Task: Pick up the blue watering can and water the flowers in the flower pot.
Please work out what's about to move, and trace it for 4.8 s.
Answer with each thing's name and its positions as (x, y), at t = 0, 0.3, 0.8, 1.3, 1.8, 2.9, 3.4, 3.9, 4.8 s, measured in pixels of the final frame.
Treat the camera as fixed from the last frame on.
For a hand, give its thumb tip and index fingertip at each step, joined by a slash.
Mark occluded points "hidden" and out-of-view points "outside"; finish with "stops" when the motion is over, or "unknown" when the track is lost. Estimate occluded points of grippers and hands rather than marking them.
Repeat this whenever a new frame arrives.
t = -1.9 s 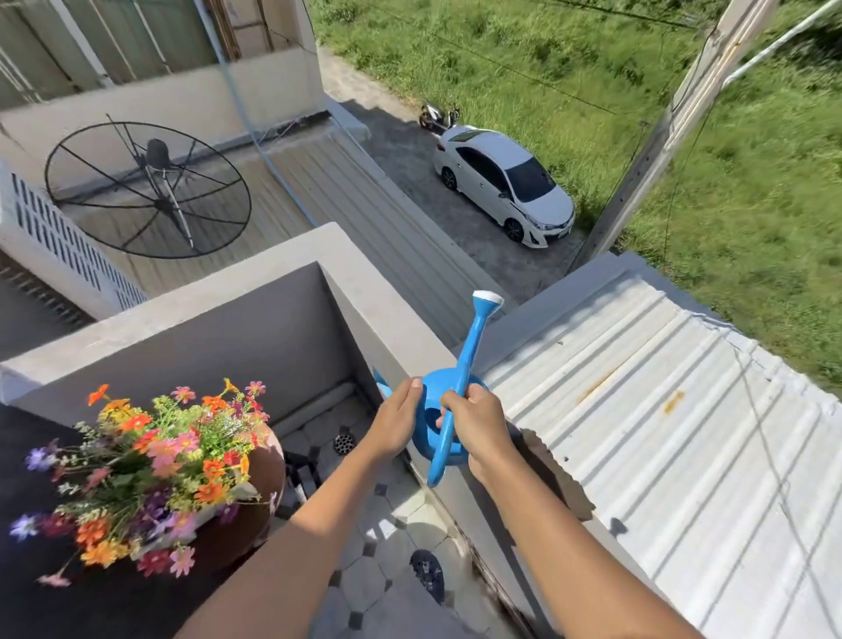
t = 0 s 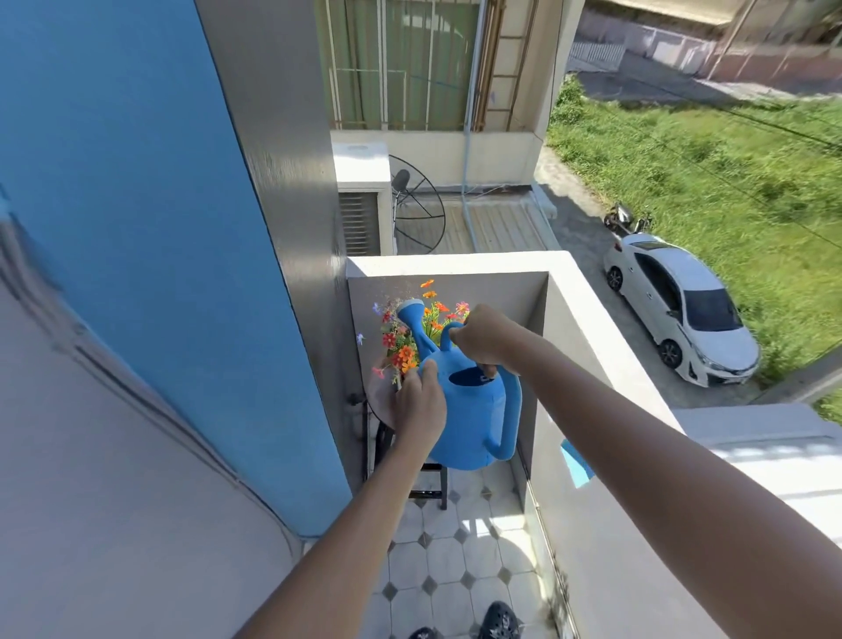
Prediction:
blue watering can: (468, 408) (488, 415) (545, 424) (520, 408) (492, 414) (573, 451) (573, 456) (521, 431) (548, 424)
left hand: (426, 361)/(433, 374) (451, 360)/(457, 384) (510, 365)/(511, 388) (485, 351)/(488, 372) (453, 357)/(456, 388) (540, 390)/(536, 399) (541, 391)/(527, 403) (484, 376)/(473, 395) (521, 366)/(509, 388)
right hand: (472, 344)/(468, 350) (477, 343)/(484, 348) (533, 349)/(542, 354) (503, 333)/(513, 341) (472, 339)/(483, 354) (563, 373)/(567, 390) (551, 374)/(560, 390) (497, 353)/(511, 367) (533, 347)/(544, 357)

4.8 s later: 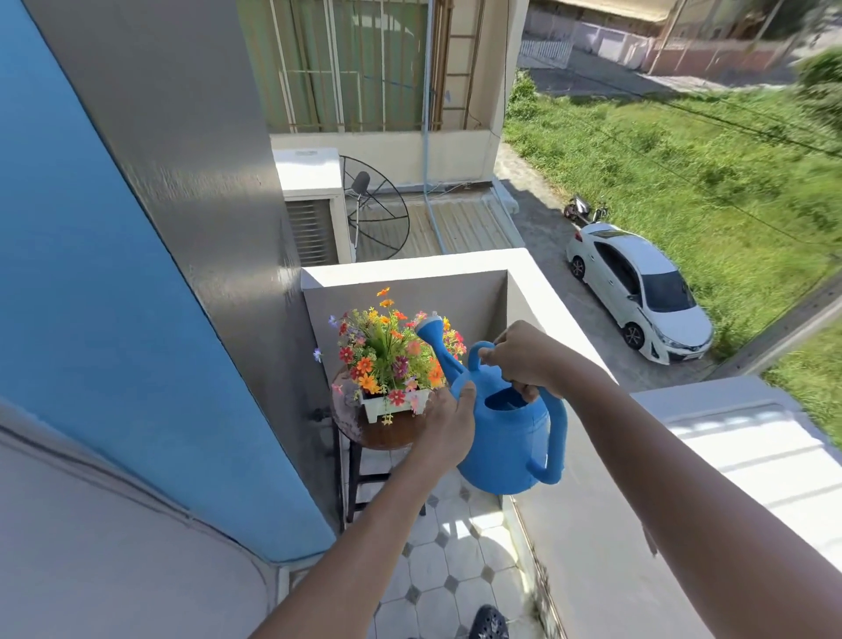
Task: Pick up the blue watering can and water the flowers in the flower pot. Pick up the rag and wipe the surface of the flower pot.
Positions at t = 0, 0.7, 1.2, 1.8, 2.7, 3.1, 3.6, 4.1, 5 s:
blue watering can: (504, 432) (482, 463) (462, 435) (512, 394) (626, 369) (618, 365) (613, 369) (620, 372) (620, 372)
left hand: (473, 375)/(466, 397) (442, 416)/(443, 436) (431, 393)/(429, 401) (501, 350)/(499, 357) (625, 334)/(630, 349) (618, 328)/(621, 348) (614, 336)/(614, 343) (711, 386)/(702, 388) (672, 479)/(666, 475)
right hand: (484, 355)/(495, 364) (451, 386)/(466, 401) (449, 368)/(457, 386) (527, 338)/(533, 357) (655, 331)/(646, 338) (645, 330)/(631, 335) (644, 338)/(633, 345) (703, 438)/(690, 424) (682, 503)/(694, 496)

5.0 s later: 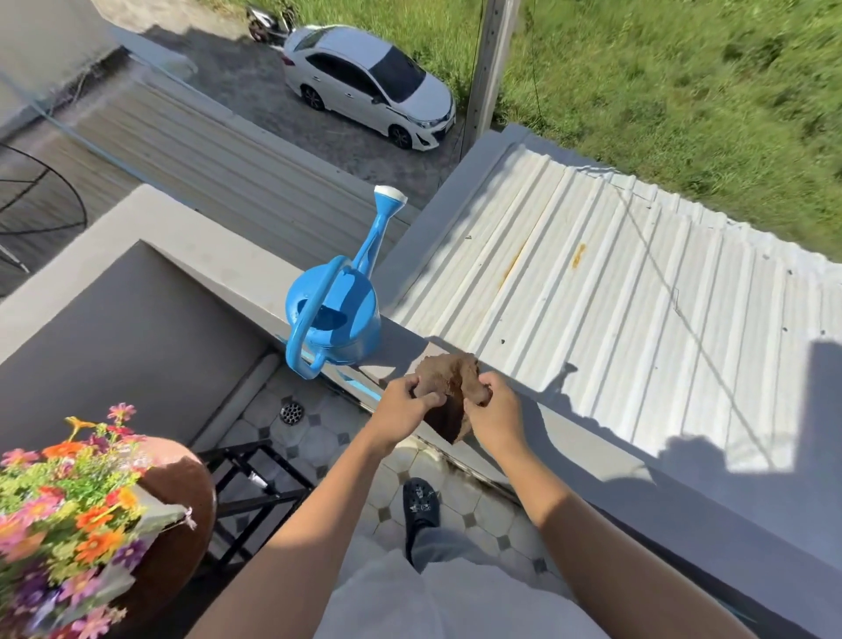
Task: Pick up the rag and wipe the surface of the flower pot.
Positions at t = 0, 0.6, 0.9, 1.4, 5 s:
brown rag: (447, 389) (260, 450) (181, 579) (206, 568) outside
white pot of colorful flowers: (68, 527) (68, 527) (68, 527) (74, 530) outside
left hand: (444, 401)/(437, 404) (259, 468)/(251, 452) (162, 576)/(146, 555) (137, 597)/(154, 584) outside
right hand: (467, 401)/(473, 382) (269, 439)/(270, 423) (190, 561)/(176, 566) (205, 573)/(198, 556) outside

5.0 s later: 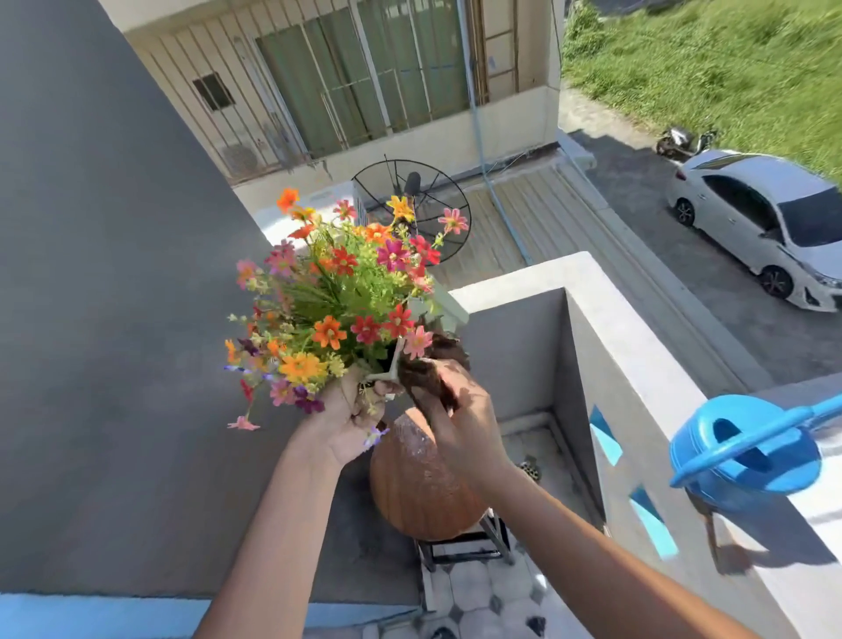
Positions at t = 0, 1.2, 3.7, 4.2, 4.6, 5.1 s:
brown rag: (434, 368) (470, 291) (501, 349) (472, 359) (466, 361) (460, 362)
white pot of colorful flowers: (358, 316) (376, 322) (379, 317) (394, 301) (388, 310) (382, 321)
left hand: (372, 367)/(376, 372) (390, 377)/(405, 378) (318, 349)/(310, 376) (373, 372)/(389, 390) unknown
right hand: (419, 387)/(408, 366) (463, 289)/(465, 292) (450, 314)/(470, 322) (459, 317)/(476, 327) unknown

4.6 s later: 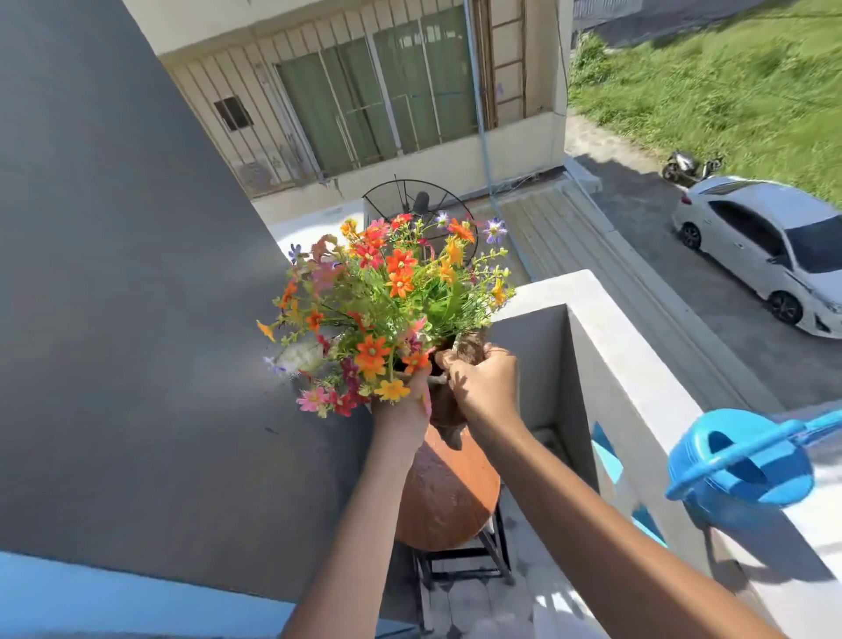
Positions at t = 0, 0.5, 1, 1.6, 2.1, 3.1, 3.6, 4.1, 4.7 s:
brown rag: (468, 367) (461, 368) (445, 355) (454, 353) (495, 340) (450, 351) (442, 387) (488, 342) (433, 367)
white pot of colorful flowers: (396, 318) (389, 328) (375, 316) (387, 324) (386, 330) (378, 321) (375, 315) (378, 330) (360, 323)

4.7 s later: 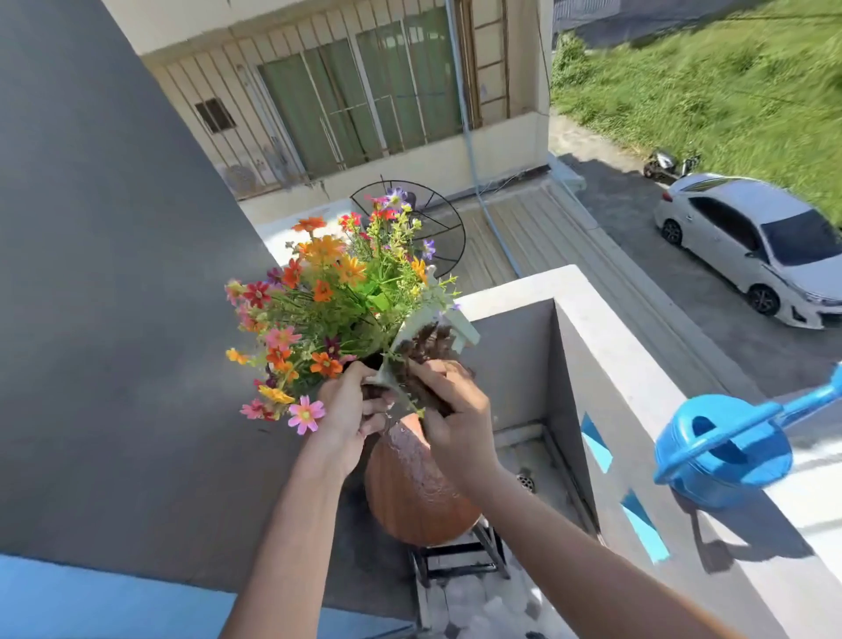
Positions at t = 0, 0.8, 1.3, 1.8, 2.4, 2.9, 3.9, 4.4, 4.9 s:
brown rag: (424, 358) (475, 334) (500, 352) (494, 372) (457, 384) (443, 398) (451, 386) (485, 286) (443, 377)
white pot of colorful flowers: (350, 316) (378, 317) (392, 310) (395, 316) (403, 297) (392, 311) (365, 316) (384, 315) (356, 292)
left hand: (375, 374)/(379, 381) (355, 373)/(353, 383) (352, 362)/(349, 357) (344, 357)/(340, 364) (427, 349)/(430, 375) (409, 376)/(431, 389) (371, 385)/(368, 393) (391, 387)/(391, 393) (370, 366)/(361, 370)
right hand: (427, 397)/(410, 366) (473, 282)/(465, 297) (491, 305)/(486, 310) (496, 329)/(500, 323) (454, 355)/(466, 355) (438, 358)/(439, 358) (450, 397)/(438, 368) (485, 279)/(474, 285) (450, 402)/(435, 371)

